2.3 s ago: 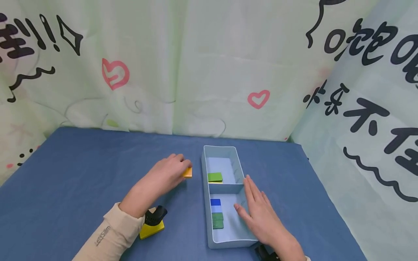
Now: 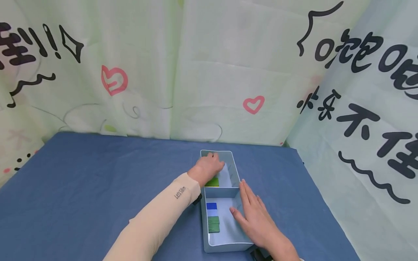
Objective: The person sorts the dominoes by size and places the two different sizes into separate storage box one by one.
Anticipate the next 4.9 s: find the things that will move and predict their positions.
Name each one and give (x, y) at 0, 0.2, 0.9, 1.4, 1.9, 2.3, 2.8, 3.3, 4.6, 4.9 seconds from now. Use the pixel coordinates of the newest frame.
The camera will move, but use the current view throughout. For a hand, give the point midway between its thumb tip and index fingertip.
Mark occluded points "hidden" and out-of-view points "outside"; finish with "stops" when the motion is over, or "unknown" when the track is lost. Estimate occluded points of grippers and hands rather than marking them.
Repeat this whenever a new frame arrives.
beige wooden domino: (143, 217) (143, 217) (143, 217) (143, 217) (143, 217) (143, 217) (143, 217) (143, 217) (148, 208) (148, 206)
left hand: (224, 167) (221, 171) (224, 172) (219, 168) (209, 160) (194, 163) (172, 183) unknown

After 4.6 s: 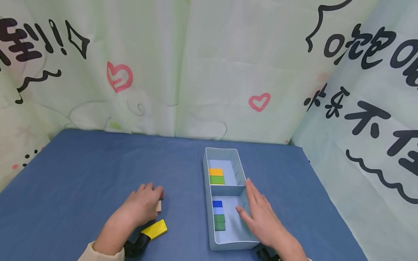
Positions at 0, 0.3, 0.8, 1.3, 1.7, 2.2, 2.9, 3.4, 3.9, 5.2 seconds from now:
beige wooden domino: (158, 206) (158, 205) (160, 203) (167, 195) (177, 187) (193, 173) (216, 162) (224, 159) hidden hidden
left hand: (167, 206) (166, 205) (167, 205) (174, 196) (178, 185) (192, 173) (215, 161) (226, 159) (230, 158) (224, 164)

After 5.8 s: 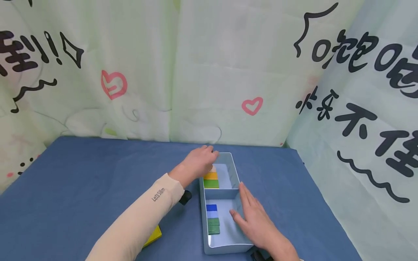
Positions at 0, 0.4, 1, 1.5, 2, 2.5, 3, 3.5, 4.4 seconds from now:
yellow domino: (154, 235) (154, 235) (154, 235) (154, 235) (154, 235) (151, 233) (154, 228) (160, 219) (156, 230)
left hand: (218, 160) (202, 166) (188, 180) (177, 195) (167, 210) (164, 231) (167, 229) (171, 223) (166, 228)

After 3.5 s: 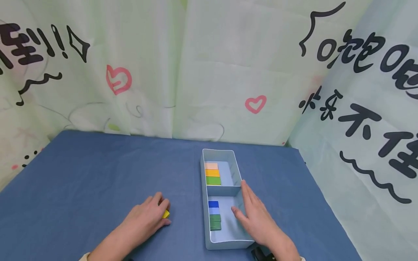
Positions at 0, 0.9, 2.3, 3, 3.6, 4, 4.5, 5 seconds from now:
yellow domino: (165, 214) (160, 224) (192, 175) (208, 174) (224, 173) (230, 175) (232, 181) (229, 183)
left hand: (174, 218) (169, 222) (201, 177) (217, 174) (230, 173) (234, 178) (236, 183) (233, 183)

